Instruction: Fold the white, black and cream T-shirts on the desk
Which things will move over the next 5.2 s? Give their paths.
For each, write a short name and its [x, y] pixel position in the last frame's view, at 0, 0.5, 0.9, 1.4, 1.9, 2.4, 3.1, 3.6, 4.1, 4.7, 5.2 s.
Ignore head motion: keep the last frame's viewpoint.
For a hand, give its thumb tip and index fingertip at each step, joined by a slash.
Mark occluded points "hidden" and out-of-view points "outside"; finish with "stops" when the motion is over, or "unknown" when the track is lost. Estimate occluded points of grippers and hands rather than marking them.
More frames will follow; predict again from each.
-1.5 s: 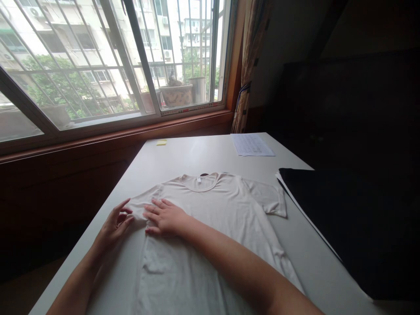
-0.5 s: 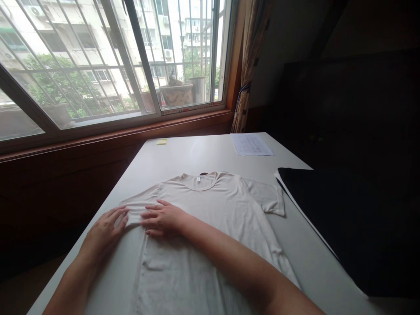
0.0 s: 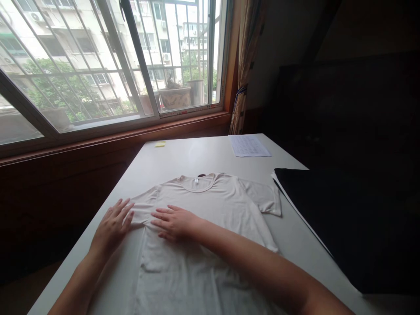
left hand: [133, 215]/[136, 205] [165, 195]/[164, 185] [161, 195]/[160, 184] [142, 202]/[143, 190] [153, 191]/[154, 184] [178, 182]/[182, 183] [179, 181]/[180, 179] [181, 178]/[180, 175] [180, 177]/[179, 177] [179, 187]/[178, 178] [179, 187]/[179, 178]
right hand: [159, 236]/[152, 221] [209, 194]/[211, 182] [242, 190]/[243, 180] [246, 189]/[247, 179] [242, 180]/[238, 176] [217, 176]/[211, 178] [214, 175]/[214, 175] [213, 174]/[212, 170] [215, 175]/[213, 175] [218, 174]/[215, 170] [217, 179]/[212, 177]

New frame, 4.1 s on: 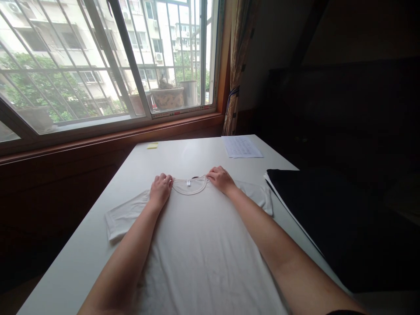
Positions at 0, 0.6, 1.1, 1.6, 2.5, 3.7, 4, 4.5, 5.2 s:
left hand: [173, 181]/[172, 180] [172, 190]/[171, 181] stops
right hand: [209, 177]/[207, 177] [212, 176]/[209, 171] [211, 182]/[206, 179] [209, 183]/[207, 175] [208, 183]/[209, 173] [210, 186]/[207, 176] [210, 186]/[209, 176] [230, 190]/[229, 182] [240, 189]/[239, 181]

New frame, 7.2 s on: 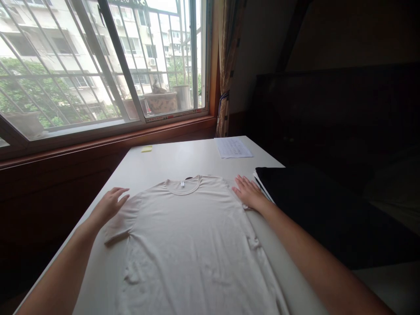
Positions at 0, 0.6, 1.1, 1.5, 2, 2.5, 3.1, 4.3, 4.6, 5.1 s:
left hand: [129, 196]/[130, 191] [174, 192]/[174, 183] [171, 192]/[168, 180] stops
right hand: [234, 188]/[236, 179] [197, 190]/[198, 179] [196, 188]/[198, 177] [200, 187]/[203, 176] [221, 180]/[221, 173] [244, 182]/[244, 179] [245, 182]/[247, 179] [222, 206]/[217, 194] [234, 208]/[229, 194] [243, 197]/[245, 198]

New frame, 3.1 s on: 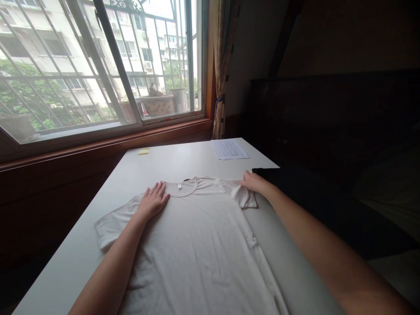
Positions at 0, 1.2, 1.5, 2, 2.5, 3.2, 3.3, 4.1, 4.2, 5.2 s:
right hand: [242, 183]/[243, 179] [220, 207]/[215, 195] [232, 209]/[226, 195] [240, 198]/[242, 199] [242, 203]/[241, 201] [237, 208]/[231, 206] [237, 209]/[232, 208] [236, 212]/[235, 212] [236, 213]/[234, 213] [241, 205]/[239, 204]

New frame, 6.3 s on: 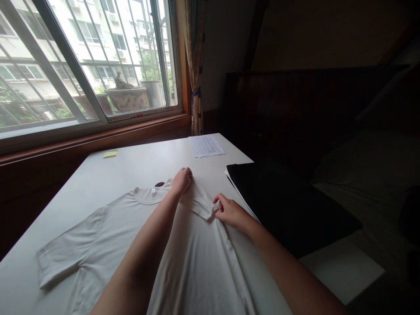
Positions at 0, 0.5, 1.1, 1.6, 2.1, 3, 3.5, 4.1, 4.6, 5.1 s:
white T-shirt: [159, 254] [159, 254] [160, 255] [158, 256] [160, 256] [161, 262] [163, 260] [164, 262] [161, 265] [161, 265]
left hand: [187, 177]/[192, 175] [196, 182]/[200, 178] [205, 197]/[204, 183] [202, 190]/[202, 179] [198, 187]/[201, 178] [172, 200]/[174, 187] [45, 251]/[34, 250] [52, 241]/[44, 244] [77, 232]/[76, 220] [103, 229]/[101, 220]
right hand: [219, 214]/[214, 206] [219, 213]/[213, 205] [218, 207]/[215, 207] [211, 217]/[212, 217] [210, 217]/[204, 216] [206, 226]/[201, 228] stops

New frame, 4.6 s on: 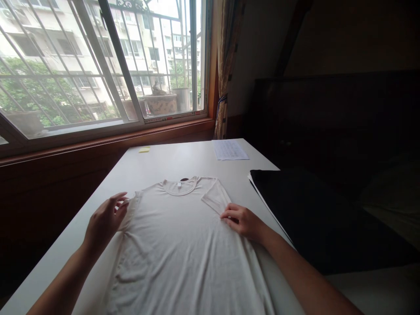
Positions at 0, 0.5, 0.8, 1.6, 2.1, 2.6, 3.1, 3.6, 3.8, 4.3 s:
left hand: [126, 205]/[125, 196] [143, 206]/[142, 199] [146, 216]/[148, 205] [126, 229]/[126, 215] [129, 229]/[126, 220] [124, 228]/[125, 226] [124, 228]/[128, 229] [122, 231]/[124, 232] stops
right hand: [226, 220]/[221, 220] [226, 220]/[221, 220] [226, 220]/[221, 221] [180, 212]/[176, 212] [153, 210]/[152, 203] [159, 205]/[156, 197] [139, 193]/[145, 193] [138, 192]/[140, 188] [134, 204]/[139, 189] [155, 204]/[152, 189]

